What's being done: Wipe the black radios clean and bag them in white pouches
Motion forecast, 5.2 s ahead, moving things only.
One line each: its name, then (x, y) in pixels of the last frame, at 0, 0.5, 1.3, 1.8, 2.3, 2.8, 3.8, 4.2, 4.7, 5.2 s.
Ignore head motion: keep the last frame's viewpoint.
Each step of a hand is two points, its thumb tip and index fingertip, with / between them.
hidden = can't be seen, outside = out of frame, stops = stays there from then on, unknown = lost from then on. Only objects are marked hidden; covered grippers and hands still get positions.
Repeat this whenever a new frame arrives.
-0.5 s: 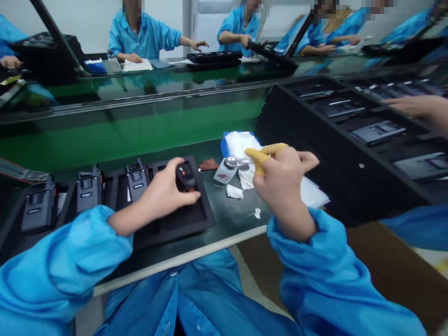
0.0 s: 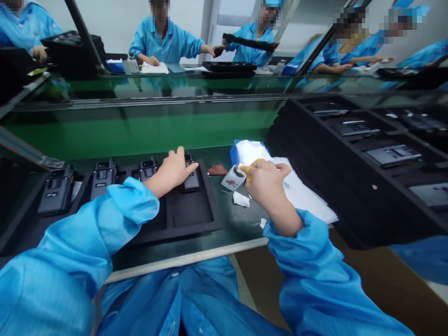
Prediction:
black radio: (147, 170) (150, 183) (151, 210) (150, 211) (149, 214) (150, 207) (151, 179) (147, 174) stops
black radio: (104, 179) (104, 179) (104, 179) (104, 179) (104, 179) (104, 179) (104, 179) (108, 182) (93, 199) (99, 219)
small white cleaning wipe: (242, 169) (223, 164) (143, 195) (145, 190) (137, 199) (155, 188) (186, 200) (188, 201) (174, 193) (84, 205)
left hand: (195, 164)/(181, 152) (162, 176)/(143, 153) (156, 218)/(154, 193) (154, 217)/(154, 195) (154, 219)/(154, 196) (153, 216)/(153, 194) (159, 163)/(142, 147) (124, 176)/(101, 157) (102, 211)/(100, 185) (102, 227)/(102, 198)
right hand: (253, 176)/(241, 177) (233, 173)/(222, 169) (165, 201)/(137, 204) (161, 196)/(148, 201) (158, 201)/(126, 208) (172, 195)/(155, 199) (201, 210)/(189, 209) (201, 211)/(188, 207) (183, 197)/(172, 197) (106, 209)/(75, 215)

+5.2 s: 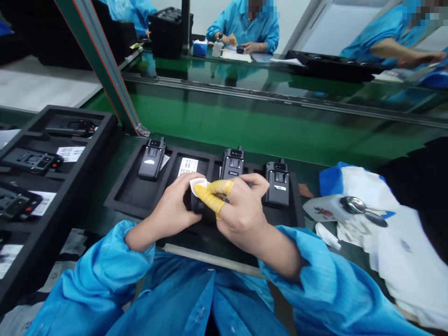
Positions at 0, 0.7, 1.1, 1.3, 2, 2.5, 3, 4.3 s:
black radio: (197, 200) (196, 196) (190, 201) (193, 195) (195, 193) (193, 163) stops
black radio: (151, 159) (151, 159) (151, 159) (151, 159) (151, 159) (151, 159) (156, 157) (146, 182)
small white cleaning wipe: (198, 185) (204, 179) (192, 187) (200, 190) (222, 183) (240, 212) (239, 212) (142, 170)
left hand: (196, 208)/(206, 182) (194, 207)/(203, 178) (194, 208)/(203, 181) (192, 207)/(200, 179) (194, 204)/(202, 175) (205, 159)/(188, 136) (166, 158)/(148, 138) (152, 192)/(154, 166)
right hand: (217, 196)/(190, 192) (222, 192)/(207, 195) (212, 193)/(191, 196) (226, 197)/(199, 196) (244, 193)/(226, 193) (257, 225)/(242, 221) (253, 224)/(239, 222) (156, 172)/(146, 175)

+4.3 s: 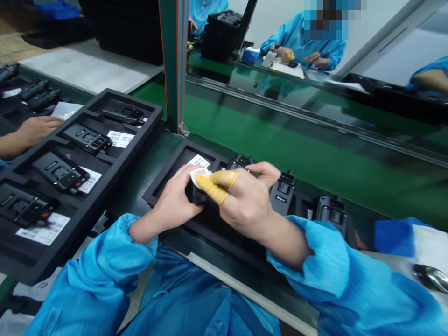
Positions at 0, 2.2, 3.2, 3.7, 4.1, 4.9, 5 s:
black radio: (199, 189) (197, 156) (208, 160) stops
small white cleaning wipe: (199, 176) (352, 240) (443, 280) (346, 200) (341, 197) (357, 205) (355, 206)
left hand: (196, 199)/(206, 172) (210, 155)/(192, 145) (324, 311)/(336, 261) (331, 316)/(336, 261) (336, 310)/(337, 263) (343, 307)/(340, 263) (344, 307)/(340, 263)
right hand: (217, 184)/(200, 182) (386, 269)/(351, 253) outside/(442, 287) (365, 216)/(338, 213) (360, 212)/(336, 214) (378, 220)/(350, 226) (376, 221)/(349, 227)

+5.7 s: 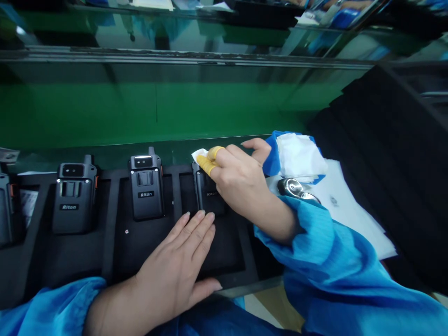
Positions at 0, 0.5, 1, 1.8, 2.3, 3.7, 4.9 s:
small white cleaning wipe: (199, 156) (219, 160) (207, 155) (220, 158) (207, 192) (246, 191) (301, 185)
left hand: (224, 280)/(216, 230) (219, 276)/(217, 230) (217, 274)/(217, 229) (217, 276)/(216, 231) (219, 279)/(216, 228) stops
right hand: (217, 163)/(216, 178) (236, 166)/(228, 178) (221, 165)/(215, 174) (234, 168)/(226, 180) (223, 207)/(220, 216) (253, 201)/(242, 209) (317, 200)/(295, 190)

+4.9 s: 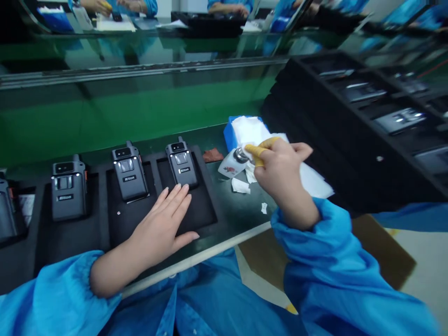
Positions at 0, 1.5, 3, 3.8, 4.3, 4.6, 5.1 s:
small white cleaning wipe: (247, 151) (131, 147) (140, 149) (132, 174) (124, 176) (137, 173) (156, 161)
left hand: (196, 232)/(191, 198) (148, 227)/(144, 202) (145, 227)/(144, 203) (145, 227)/(142, 202) (146, 229)/(143, 203) (146, 228)/(144, 204) (141, 230)/(141, 205)
right hand: (258, 158)/(245, 156) (135, 152)/(138, 160) (148, 154)/(149, 161) (140, 179)/(148, 189) (135, 181)/(144, 192) (145, 178)/(153, 189) (167, 167)/(161, 171)

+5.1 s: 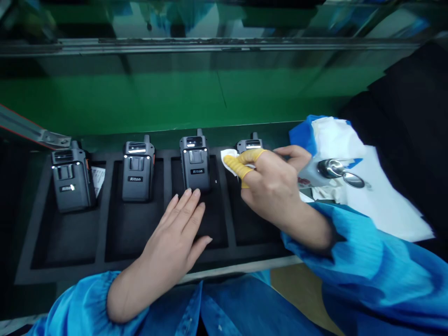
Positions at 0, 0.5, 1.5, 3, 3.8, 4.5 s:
small white cleaning wipe: (229, 158) (207, 140) (139, 143) (147, 135) (72, 153) (62, 155)
left hand: (204, 232)/(207, 205) (160, 221)/(141, 192) (160, 224)/(151, 197) (133, 231)/(124, 202) (106, 224)/(82, 203) (105, 223)/(84, 202)
right hand: (247, 169)/(230, 170) (220, 153)/(209, 152) (147, 150)/(157, 161) (156, 142)/(155, 146) (74, 158)/(98, 167) (74, 158)/(92, 170)

